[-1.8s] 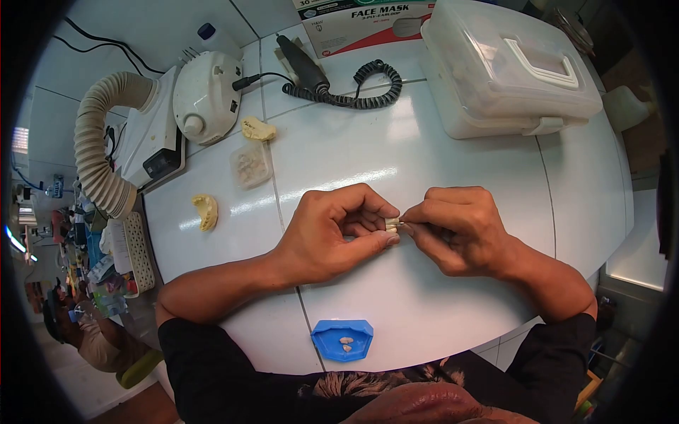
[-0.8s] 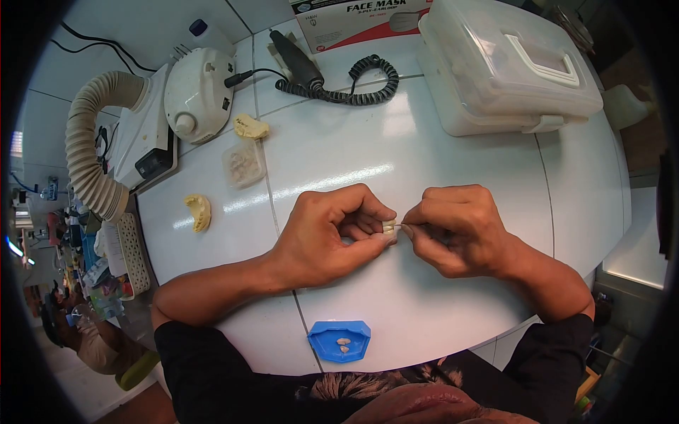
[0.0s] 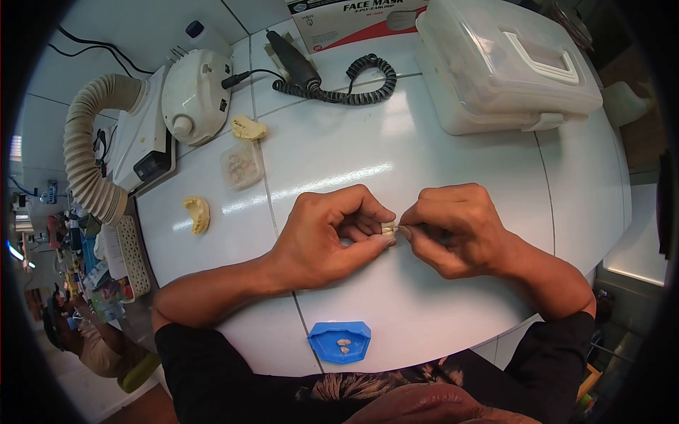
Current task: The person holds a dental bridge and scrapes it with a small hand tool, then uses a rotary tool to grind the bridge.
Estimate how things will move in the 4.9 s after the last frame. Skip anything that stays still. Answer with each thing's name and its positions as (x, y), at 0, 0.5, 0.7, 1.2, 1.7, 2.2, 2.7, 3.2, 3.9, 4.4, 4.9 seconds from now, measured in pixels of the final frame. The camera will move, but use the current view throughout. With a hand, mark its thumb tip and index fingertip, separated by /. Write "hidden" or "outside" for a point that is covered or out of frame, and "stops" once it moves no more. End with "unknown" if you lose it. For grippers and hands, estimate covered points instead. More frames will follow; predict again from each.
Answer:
small ivory dental bridge: (387, 228) (389, 230) (389, 229) (388, 231) (389, 232) (390, 234) (389, 234) (385, 219) (384, 214) (384, 216) (387, 222)
thin metal scraping bit: (399, 227) (398, 227) (398, 227) (397, 228) (400, 229) (400, 233) (401, 232) (396, 216) (402, 211) (399, 218) (399, 224)
left hand: (385, 243)/(386, 221) (385, 242)/(386, 221) (385, 242)/(387, 222) (383, 244)/(387, 223) (381, 246)/(387, 225) (383, 248)/(388, 227) (382, 246)/(387, 227) (383, 238)/(393, 208) (377, 230)/(384, 202) (375, 232)/(384, 205) (380, 238)/(388, 212)
right hand: (416, 234)/(416, 231) (417, 235)/(416, 231) (417, 235)/(416, 231) (418, 232)/(412, 230) (416, 235)/(417, 232) (415, 238)/(418, 238) (415, 237)/(419, 236) (417, 222)/(410, 220) (416, 217)/(418, 212) (421, 220)/(414, 213) (426, 224)/(412, 219)

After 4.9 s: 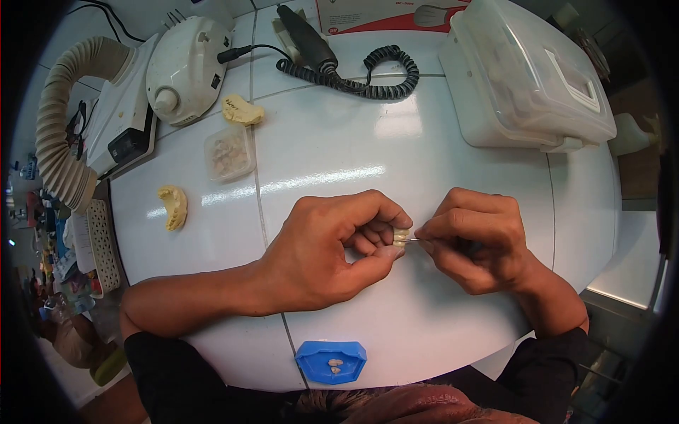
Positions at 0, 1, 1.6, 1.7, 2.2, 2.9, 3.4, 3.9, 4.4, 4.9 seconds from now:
small ivory dental bridge: (400, 237) (401, 238) (400, 238) (402, 239) (186, 28) hidden hidden hidden hidden hidden
thin metal scraping bit: (413, 240) (412, 242) (427, 221) (432, 217) (439, 192) outside (184, 4) hidden hidden hidden
left hand: (391, 254)/(401, 225) (393, 255)/(401, 227) (391, 257)/(404, 229) (392, 256)/(406, 227) (187, 46)/(176, 22) (196, 74)/(189, 38) (186, 89)/(179, 54) (182, 88)/(178, 51) (180, 89)/(178, 52) (171, 88)/(174, 51)
right hand: (440, 242)/(430, 236) (440, 246)/(431, 242) (444, 232)/(446, 229) (447, 226)/(451, 226) (447, 215)/(445, 206) outside (179, 2)/outside (186, 10)/(195, 4) (186, 14)/(202, 4) (195, 11)/(204, 2)

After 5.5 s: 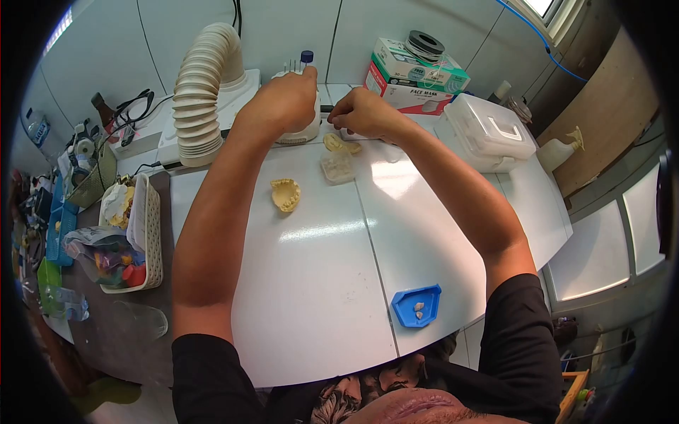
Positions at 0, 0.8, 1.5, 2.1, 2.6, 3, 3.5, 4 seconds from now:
small ivory dental bridge: hidden hidden (358, 97) (403, 187) (403, 193) (406, 199) stops
black rotary handpiece with coiled cord: hidden hidden (436, 148) (449, 187) (443, 205) (441, 211) stops
left hand: (302, 105)/(301, 84) (297, 103)/(301, 87) (354, 105)/(352, 91) (405, 197)/(401, 185) (405, 204)/(403, 191) (406, 209)/(407, 196) stops
right hand: (336, 124)/(332, 123) (367, 106)/(360, 98) (438, 151)/(427, 133) (439, 178)/(447, 181) (430, 206)/(443, 203) (428, 214)/(442, 207) stops

